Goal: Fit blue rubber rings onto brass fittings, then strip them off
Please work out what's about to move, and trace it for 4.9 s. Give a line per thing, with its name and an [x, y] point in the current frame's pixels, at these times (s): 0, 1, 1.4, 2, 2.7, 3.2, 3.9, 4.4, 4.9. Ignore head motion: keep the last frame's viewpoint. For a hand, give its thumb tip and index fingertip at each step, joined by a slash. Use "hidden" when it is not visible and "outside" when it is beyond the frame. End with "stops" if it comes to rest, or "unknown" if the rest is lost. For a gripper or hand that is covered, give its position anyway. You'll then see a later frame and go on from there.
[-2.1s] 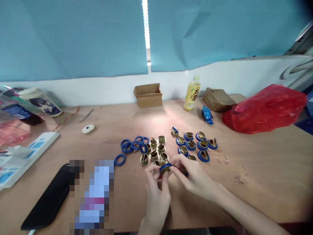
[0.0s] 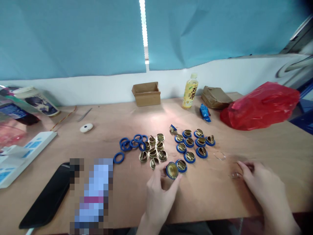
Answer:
brass fitting with blue rubber ring: [172, 170] [173, 172] [173, 171] [173, 172] [171, 174] [175, 180] [178, 181] [175, 180] [171, 175]
left hand: [176, 176]/[169, 164] [177, 176]/[171, 165] [177, 176]/[171, 165] [177, 176]/[172, 165] [173, 179]/[169, 162] [184, 194]/[172, 172] [187, 196]/[175, 175] [175, 188]/[173, 172] [164, 176]/[171, 170]
right hand: [241, 162]/[242, 167] [225, 159]/[234, 165] [224, 163]/[233, 166] [225, 162]/[231, 167] [226, 160]/[233, 168] [185, 178]/[183, 182] [185, 182]/[185, 184] [180, 189]/[182, 188] [174, 181]/[179, 185]

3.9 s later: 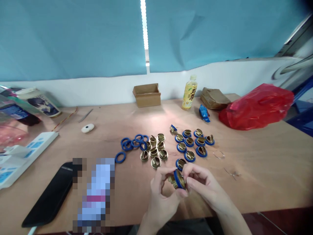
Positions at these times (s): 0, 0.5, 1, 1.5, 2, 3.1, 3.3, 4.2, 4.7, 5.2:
brass fitting with blue rubber ring: [179, 179] [176, 178] [172, 173] [169, 171] [169, 170] [169, 176] [170, 174] [181, 189] [196, 180] [201, 166]
left hand: [188, 192]/[176, 173] [176, 185]/[173, 170] [165, 174]/[171, 168] [161, 173]/[166, 172] [164, 175]/[168, 173] [162, 179]/[167, 172] [166, 176]/[170, 170] [182, 200]/[177, 173] [190, 202]/[188, 180] [137, 150]/[144, 140]
right hand: [185, 179]/[185, 182] [181, 186]/[183, 186] [175, 179]/[179, 182] [172, 179]/[174, 181] [178, 172]/[171, 176] [174, 173]/[178, 175] [175, 169]/[176, 162] [183, 194]/[179, 186] [199, 182]/[202, 188] [203, 167]/[202, 171]

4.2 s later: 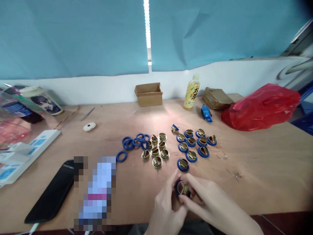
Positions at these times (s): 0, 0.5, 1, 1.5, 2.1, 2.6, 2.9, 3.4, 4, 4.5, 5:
brass fitting with blue rubber ring: [182, 189] [198, 180] [203, 167] stops
brass fitting: [146, 155] [146, 155] [146, 155] [146, 155] [144, 155] [144, 156] [145, 159] [151, 181] [170, 176] [168, 177] [167, 178]
blue rubber ring: [145, 144] [145, 144] [144, 145] [143, 148] [145, 154] [145, 155] [145, 159] [152, 181] [170, 176] [168, 177] [167, 178]
left hand: [184, 201]/[178, 173] [192, 203]/[190, 180] [139, 149]/[145, 139] [141, 148]/[142, 149] [145, 159]/[148, 158] [146, 161]/[145, 151] [145, 162]/[144, 154] [152, 189]/[149, 176] [166, 181]/[165, 169] [163, 180]/[162, 171] [163, 181]/[161, 175]
right hand: [185, 194]/[180, 187] [201, 182]/[204, 188] [205, 167]/[204, 171] [203, 168]/[201, 170] [203, 169]/[200, 171] [203, 169]/[199, 171] [203, 169]/[198, 164] [170, 185]/[166, 174] [175, 174]/[169, 169] [173, 179]/[168, 168] [171, 184]/[166, 172]

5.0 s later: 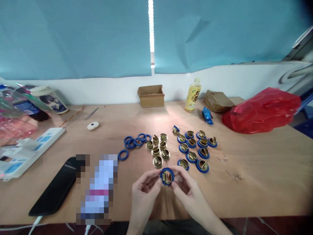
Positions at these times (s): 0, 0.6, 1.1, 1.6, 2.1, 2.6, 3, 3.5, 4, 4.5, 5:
brass fitting: [167, 177] [167, 179] [168, 180] [168, 179] [169, 180] [165, 182] [164, 182] [164, 172] [159, 173] stops
blue rubber ring: [167, 176] [167, 178] [169, 178] [168, 177] [168, 177] [165, 177] [164, 177] [164, 174] [160, 175] stops
left hand: [163, 180]/[161, 174] [163, 180]/[154, 179] [164, 180]/[157, 179] [162, 181]/[152, 177] [163, 179]/[157, 175] [160, 176]/[157, 171] [158, 177]/[152, 176] [165, 179]/[162, 166] [157, 173]/[160, 169] stops
right hand: [171, 183]/[167, 171] [171, 185]/[166, 174] [174, 184]/[169, 171] [171, 187]/[170, 168] [172, 188]/[166, 170] [173, 183]/[164, 171] [172, 183]/[165, 170] [172, 184]/[165, 181] [227, 170]/[226, 167] [221, 159]/[222, 158] [221, 157]/[222, 161]

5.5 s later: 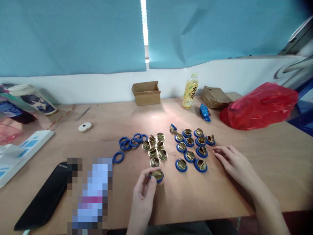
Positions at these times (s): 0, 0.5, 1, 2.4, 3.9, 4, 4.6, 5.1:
brass fitting: [157, 175] [157, 175] [156, 175] [163, 196] [163, 182] [164, 182] [167, 187] [167, 187]
blue rubber ring: [157, 176] [157, 176] [157, 176] [161, 197] [163, 182] [164, 183] [167, 187] [166, 188]
left hand: [154, 176]/[157, 172] [154, 176]/[157, 172] [154, 176]/[156, 172] [173, 189]/[177, 194] [170, 191]/[162, 176] [170, 191]/[163, 176] [172, 198]/[166, 180] [172, 197]/[166, 181]
right hand: [217, 153]/[213, 151] [218, 153]/[216, 155] [218, 153]/[219, 155] [179, 186]/[177, 188] [173, 174]/[176, 186] [173, 174]/[176, 186] [170, 177]/[173, 189] [169, 180]/[174, 192]

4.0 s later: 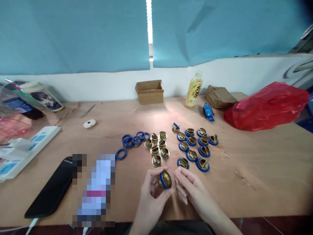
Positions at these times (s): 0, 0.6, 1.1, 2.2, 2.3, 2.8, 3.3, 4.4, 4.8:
brass fitting: [166, 180] [169, 185] [169, 185] [169, 185] [169, 185] [169, 186] [167, 182] [170, 181] [171, 180]
blue rubber ring: [165, 180] [168, 185] [168, 185] [168, 184] [168, 184] [169, 185] [166, 183] [170, 181] [172, 182]
left hand: [172, 188]/[164, 173] [173, 195]/[168, 178] [174, 195]/[168, 179] [169, 188]/[169, 179] [169, 189]/[170, 180] [170, 191]/[170, 179] [169, 189]/[166, 176] [166, 187]/[171, 173] [167, 188]/[171, 173]
right hand: [175, 172]/[178, 184] [172, 174]/[175, 187] [171, 177]/[176, 190] [170, 175]/[175, 188] [170, 175]/[175, 189] [169, 175]/[176, 190] [171, 176]/[174, 174] [177, 179]/[177, 181] [181, 180]/[179, 184]

